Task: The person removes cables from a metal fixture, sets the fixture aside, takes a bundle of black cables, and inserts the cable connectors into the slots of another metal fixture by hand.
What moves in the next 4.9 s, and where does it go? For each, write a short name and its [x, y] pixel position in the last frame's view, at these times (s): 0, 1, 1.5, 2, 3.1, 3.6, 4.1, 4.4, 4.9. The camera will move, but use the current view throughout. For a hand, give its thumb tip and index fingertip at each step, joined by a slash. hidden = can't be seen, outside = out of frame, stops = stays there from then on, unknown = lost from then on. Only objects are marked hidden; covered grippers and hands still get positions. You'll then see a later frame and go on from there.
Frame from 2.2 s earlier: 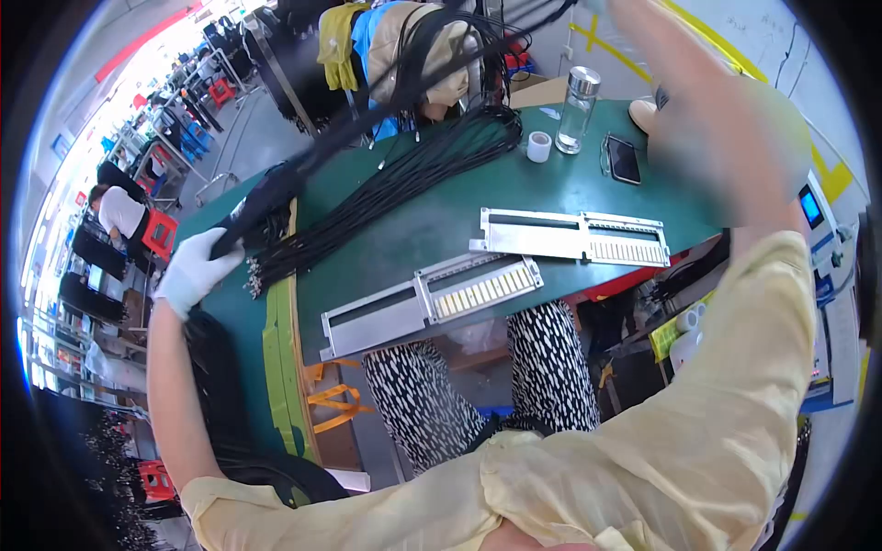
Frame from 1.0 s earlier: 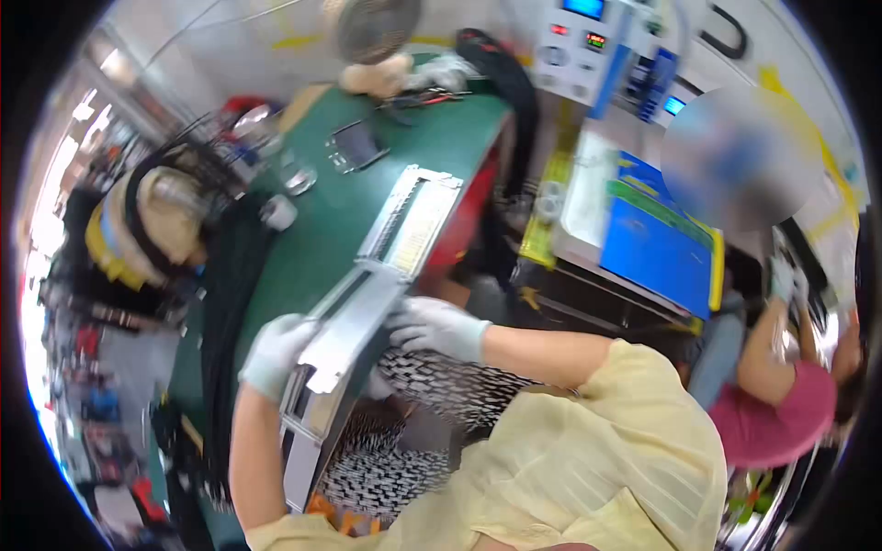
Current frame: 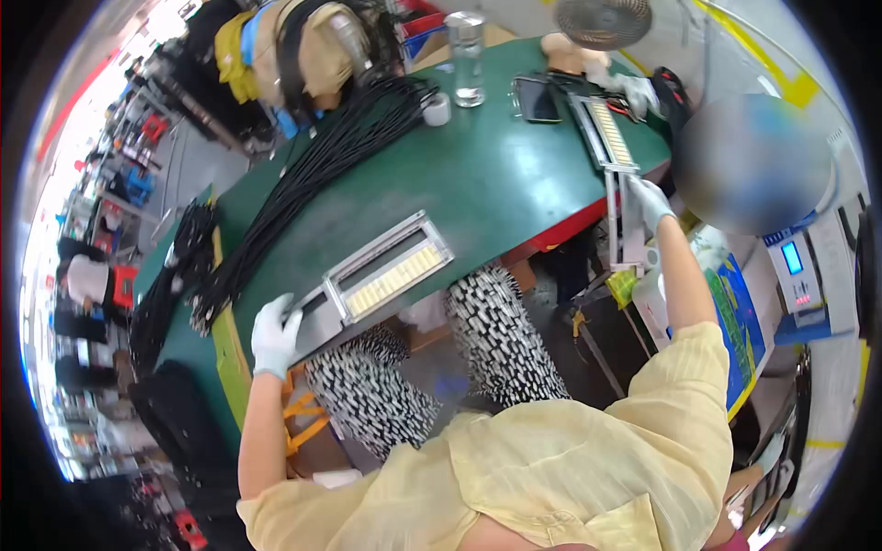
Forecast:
slotted metal fixture: [350, 296] [327, 335] [327, 333] [327, 332] [327, 333] [325, 335] [325, 336] [324, 335] [315, 327]
left hand: [298, 315]/[290, 297] [251, 484]/[243, 480] [297, 515]/[288, 516] [264, 529]/[268, 519] [269, 532]/[266, 520] [275, 533]/[268, 521] [291, 530]/[262, 523] [277, 532]/[262, 526] [271, 535]/[265, 532]
right hand: [629, 175]/[625, 183] [325, 313]/[299, 297] [324, 301]/[304, 289] [324, 295]/[310, 287] [324, 294]/[312, 286] [323, 294]/[311, 286] [324, 294]/[312, 285] [324, 292]/[313, 283] [271, 458]/[264, 456]

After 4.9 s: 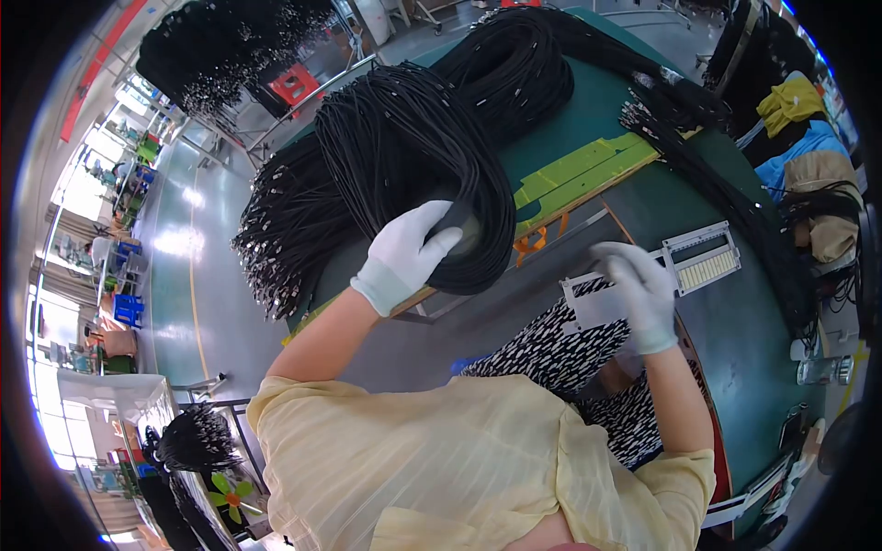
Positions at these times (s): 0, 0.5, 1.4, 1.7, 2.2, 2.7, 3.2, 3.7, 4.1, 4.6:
bundle of black cables: [459, 193] [424, 139] [424, 8] [454, 9] [670, 175] [736, 378] [740, 381] [746, 412] [749, 382] [753, 376]
left hand: [454, 234]/[445, 219] [465, 250]/[456, 214] [341, 67]/[362, 47] [310, 18]/outside outside [725, 293]/[723, 293] [706, 313]/[720, 310] [709, 306]/[725, 309] [713, 328]/[733, 316] [644, 265]/[655, 247]
right hand: [614, 264]/[602, 247] [449, 204]/[428, 193] [705, 91]/[620, 40] unknown

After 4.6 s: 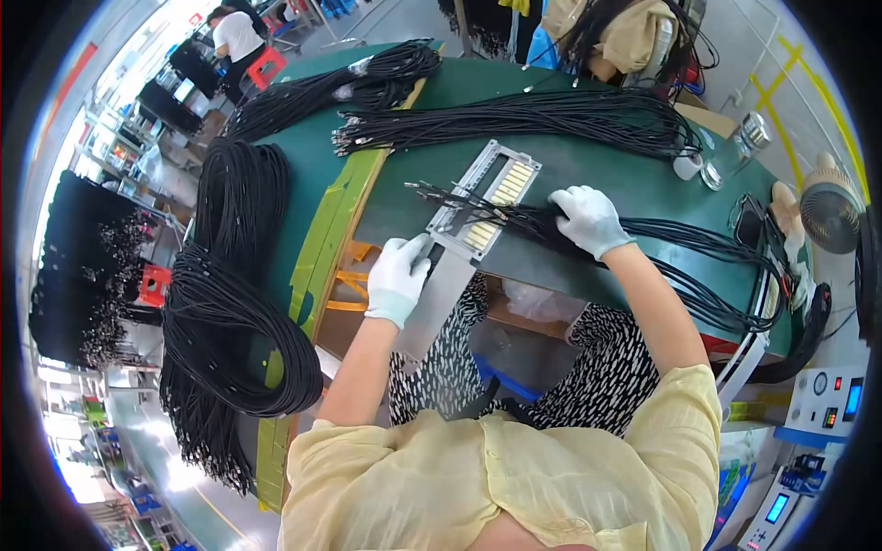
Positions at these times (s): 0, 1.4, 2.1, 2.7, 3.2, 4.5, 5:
slotted metal fixture: [455, 252] [491, 261] stops
bundle of black cables: [641, 248] [654, 224] [669, 242] [624, 224] stops
left hand: [424, 264]/[423, 240] [465, 230]/[458, 204] [465, 213]/[472, 195] [485, 230]/[479, 231] [474, 228]/[473, 231] [456, 239]/[458, 229] [478, 250]/[479, 232]
right hand: [562, 216]/[556, 195] [573, 228]/[562, 208] [553, 216]/[552, 204] [522, 243]/[518, 230] [521, 238]/[519, 233] [514, 245]/[516, 238] [511, 249]/[513, 242]

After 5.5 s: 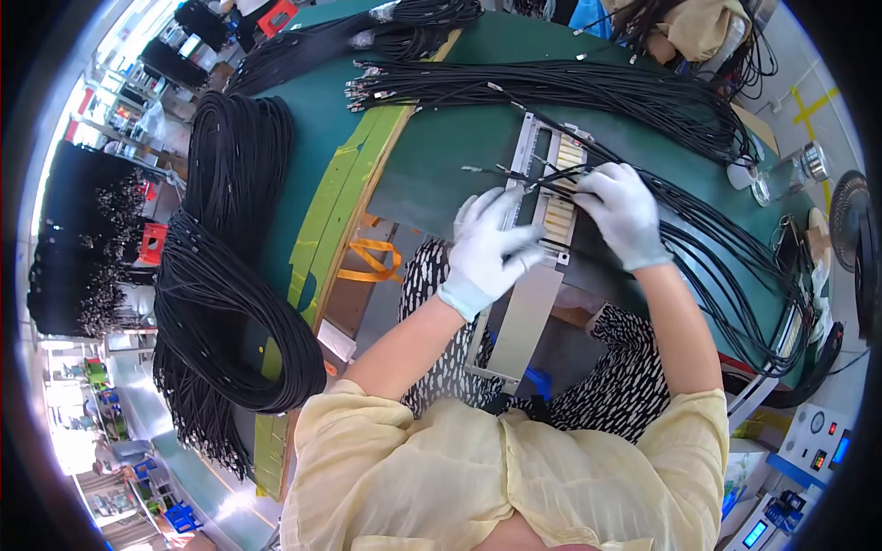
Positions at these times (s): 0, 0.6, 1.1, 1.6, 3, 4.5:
left hand: [535, 248]/[530, 229] [515, 227]/[514, 225] [515, 229]/[516, 226] [514, 226]/[511, 223] [523, 234]/[518, 231] [536, 243]/[525, 233]
right hand: [584, 198]/[587, 191] [556, 238]/[553, 211] [567, 241]/[569, 231] [565, 241]/[565, 230] [552, 242]/[547, 230] [545, 245]/[537, 234]

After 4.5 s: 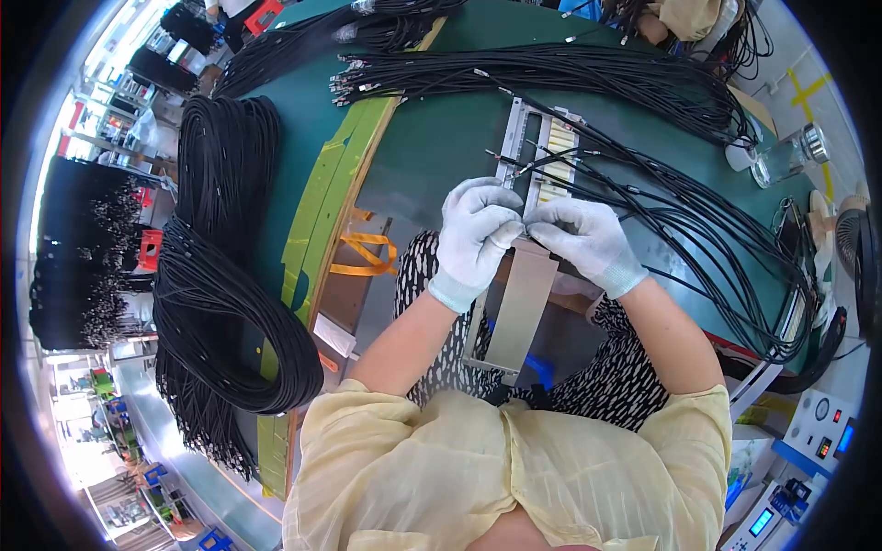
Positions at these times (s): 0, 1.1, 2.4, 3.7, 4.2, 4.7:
single black cable: hidden hidden [690, 285] [689, 281] [699, 295] [709, 295]
left hand: [527, 231]/[516, 221] [525, 229]/[519, 218] [498, 207]/[504, 201] [492, 211]/[498, 200] [430, 178]/[433, 170] [371, 173]/[375, 160]
right hand: [538, 233]/[529, 222] [538, 234]/[532, 223] [558, 228]/[561, 216] [556, 232]/[557, 220] [659, 267]/[668, 244] [801, 349]/[800, 350]

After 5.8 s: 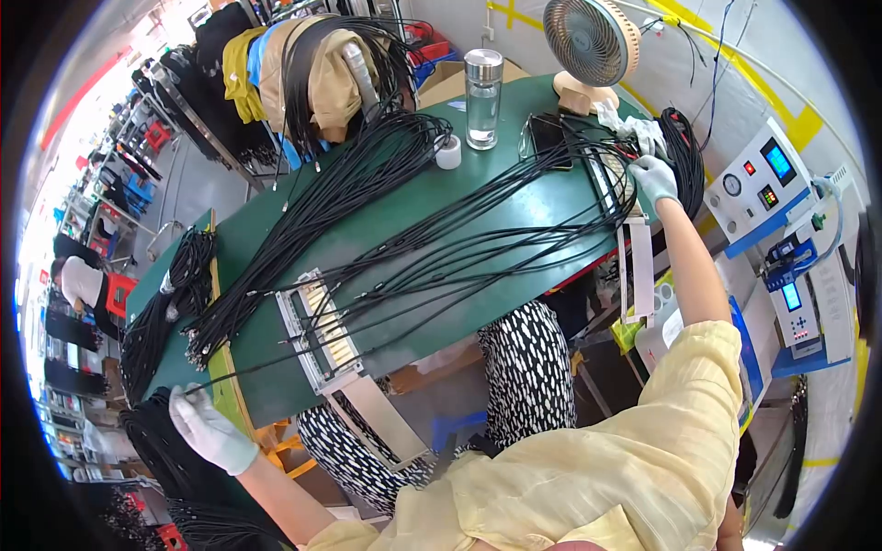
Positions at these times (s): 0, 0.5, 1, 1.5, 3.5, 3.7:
single black cable: [475, 287] [443, 311] [459, 310] [370, 274] [87, 427] hidden
left hand: [178, 404]/[176, 386] [135, 428]/[132, 405] [179, 388]/[180, 374] [224, 371]/[224, 366] unknown
right hand: [631, 165]/[636, 163] [599, 180]/[608, 176] [606, 92]/[605, 84] unknown

